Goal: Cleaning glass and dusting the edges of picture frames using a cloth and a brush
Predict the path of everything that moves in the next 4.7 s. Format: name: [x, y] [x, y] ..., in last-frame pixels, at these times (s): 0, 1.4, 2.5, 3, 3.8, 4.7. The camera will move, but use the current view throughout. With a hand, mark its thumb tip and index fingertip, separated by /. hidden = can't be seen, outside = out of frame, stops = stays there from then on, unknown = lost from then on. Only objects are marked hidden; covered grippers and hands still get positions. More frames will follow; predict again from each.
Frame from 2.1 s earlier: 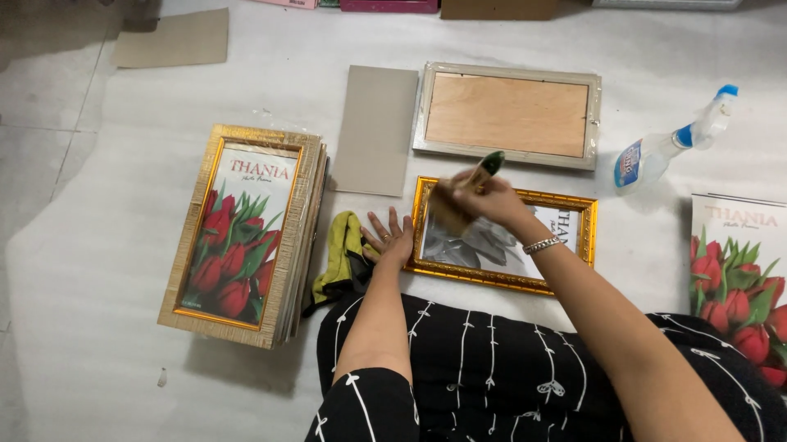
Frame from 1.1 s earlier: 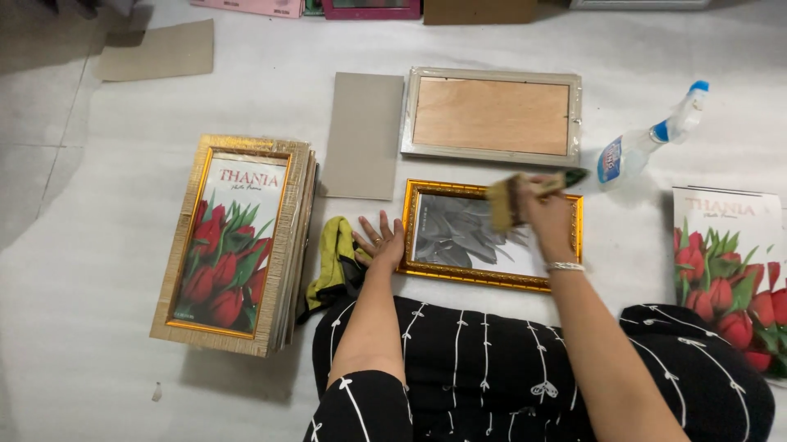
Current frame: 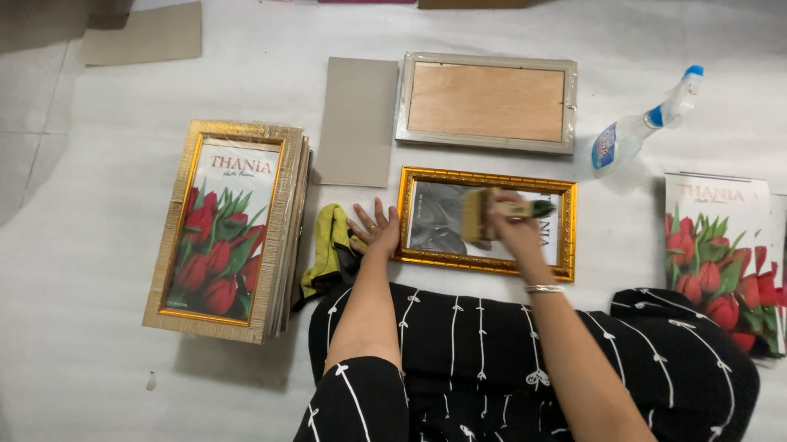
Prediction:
wide wooden paintbrush: [498, 212] [583, 238] [611, 186] [576, 164] [473, 215] [439, 209]
left hand: [391, 206]/[375, 202] [377, 209]/[390, 210] [348, 214]/[377, 210] [351, 210]/[382, 207] [354, 210]/[387, 207] [355, 207]/[389, 204]
right hand: [496, 208]/[501, 195] [569, 244]/[575, 229] [613, 190]/[613, 176] [559, 176]/[567, 161] [468, 219]/[470, 208] [427, 215]/[429, 199]

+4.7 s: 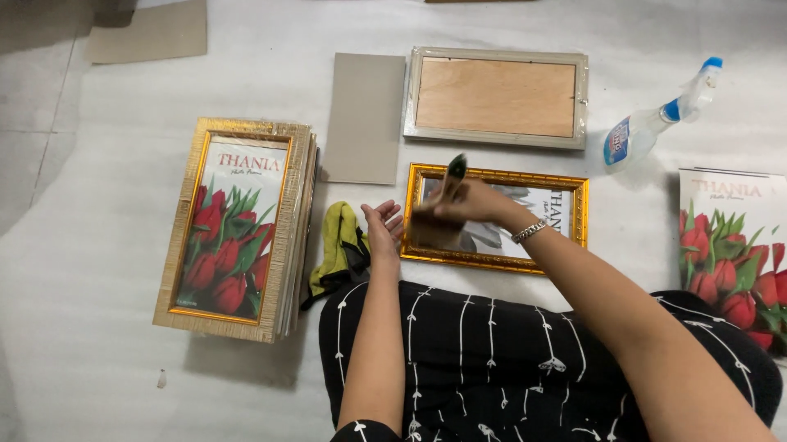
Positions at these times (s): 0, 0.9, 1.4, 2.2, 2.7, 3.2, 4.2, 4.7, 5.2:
wide wooden paintbrush: [444, 206] [567, 185] [498, 202] [596, 237] [434, 237] [564, 226] [647, 208] [633, 227] [633, 227]
clear spray bottle with blue nozzle: [653, 122] [653, 122] [653, 122] [653, 122] [653, 122] [653, 122] [653, 122] [653, 122] [660, 145]
left hand: [359, 204]/[393, 201] [411, 236]/[398, 216] [411, 220]/[399, 218] [372, 205]/[388, 209] stops
right hand: [432, 212]/[434, 195] [549, 177]/[556, 175] [484, 208]/[484, 187] [566, 236]/[573, 225] [424, 244]/[422, 227] [546, 226]/[547, 218] [622, 214]/[612, 207] [624, 190]/[629, 178] [688, 116]/[708, 111]

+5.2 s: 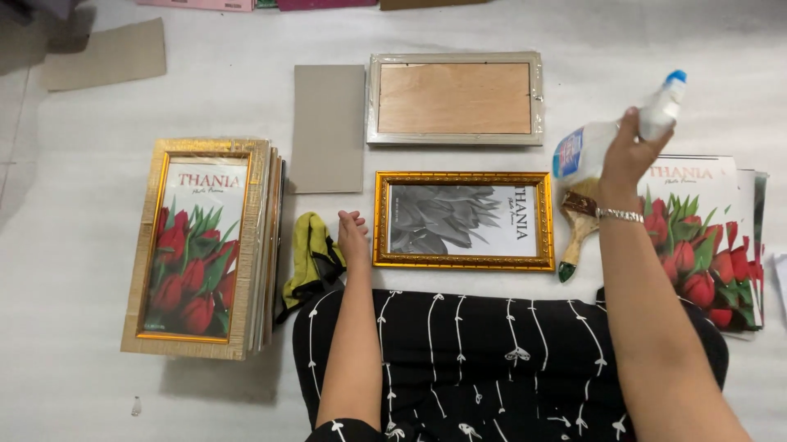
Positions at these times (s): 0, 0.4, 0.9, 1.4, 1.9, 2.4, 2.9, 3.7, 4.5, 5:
clear spray bottle with blue nozzle: [606, 139] [581, 239] [542, 254] [572, 225] [593, 130] stops
yellow and black cloth: [311, 258] [311, 258] [311, 258] [311, 258] [311, 258] [309, 261] [364, 234] [502, 239] [429, 248] [535, 236]
left hand: [339, 214]/[360, 214] [339, 213]/[359, 215] [340, 214]/[360, 216] [340, 213]/[361, 215] [340, 215]/[362, 214] [336, 236]/[301, 228] [359, 228]/[341, 212] [381, 237]/[378, 231] [374, 239]/[373, 235] [385, 236]/[375, 228]
right hand: [632, 109]/[649, 104] [556, 199]/[564, 207] [502, 231]/[518, 233] [549, 186]/[565, 177] [600, 112]/[630, 95] [583, 169]/[610, 152] [406, 237]/[406, 213] [491, 240]/[479, 238] [406, 254]/[397, 242] [513, 233]/[517, 215]

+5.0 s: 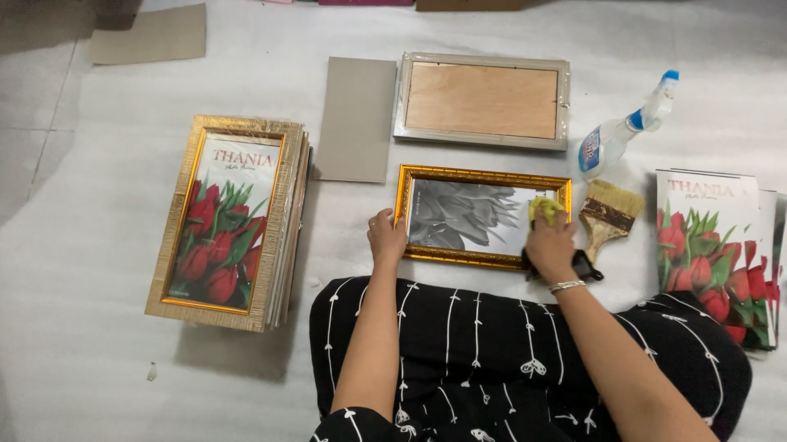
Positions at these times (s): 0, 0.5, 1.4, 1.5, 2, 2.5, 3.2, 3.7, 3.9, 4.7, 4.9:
yellow and black cloth: [553, 233] [446, 223] [439, 224] [443, 215] [557, 224] [467, 217] [557, 221] [474, 221] [445, 220] [511, 236] [447, 226]
right hand: [530, 231]/[535, 213] [427, 220]/[422, 202] [411, 220]/[412, 199] [421, 208]/[417, 190] [538, 217]/[544, 201] [450, 206]/[452, 188] [538, 224]/[538, 203] [446, 215]/[450, 195] [417, 223]/[410, 204] [493, 238]/[482, 220] [434, 236]/[425, 221]

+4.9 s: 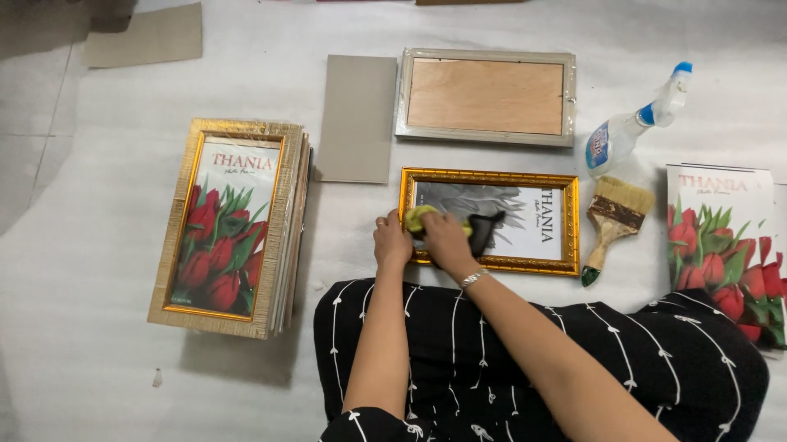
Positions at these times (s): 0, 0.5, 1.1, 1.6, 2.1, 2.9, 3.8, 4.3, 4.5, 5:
yellow and black cloth: [449, 226] [546, 236] [459, 234] [568, 248] [490, 242] [560, 234] [557, 237] [436, 229] [472, 222] [540, 226]
right hand: [436, 236]/[427, 220] [528, 242]/[519, 230] [442, 239]/[431, 227] [550, 249]/[534, 242] [462, 244]/[453, 237] [538, 237]/[526, 225] [544, 220]/[550, 206] [417, 225]/[415, 202] [452, 214]/[447, 192] [525, 213]/[530, 194]

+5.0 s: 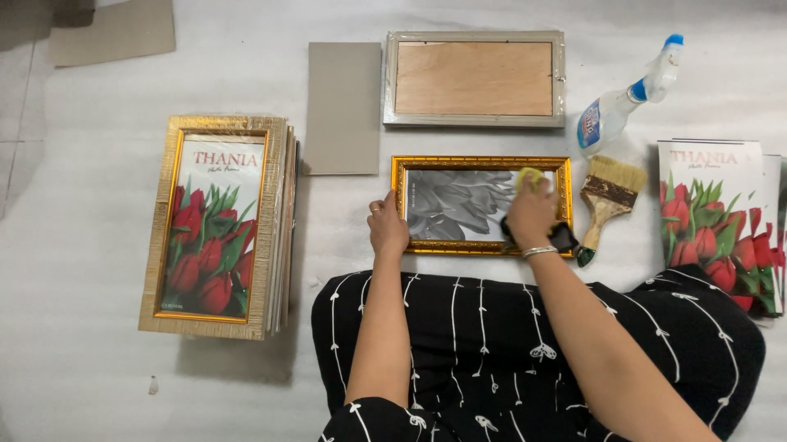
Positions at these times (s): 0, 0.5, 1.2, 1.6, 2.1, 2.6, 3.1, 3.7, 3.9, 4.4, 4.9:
yellow and black cloth: [537, 209] [436, 202] [552, 206] [455, 206] [455, 219] [464, 184] [494, 207] [521, 226] [536, 192] [542, 236] [554, 207]
left hand: [399, 222]/[392, 194] [400, 222]/[394, 193] [400, 221]/[396, 193] [402, 222]/[398, 194] [405, 199]/[400, 195] [402, 220]/[398, 195] stops
right hand: [522, 197]/[526, 177] [415, 193]/[411, 172] [534, 192]/[549, 175] [434, 199]/[432, 178] [431, 235]/[419, 225] [443, 191]/[427, 182] [471, 217]/[464, 210] [500, 230]/[491, 226] [510, 193]/[503, 183] [529, 235]/[512, 225] [539, 204]/[527, 193]

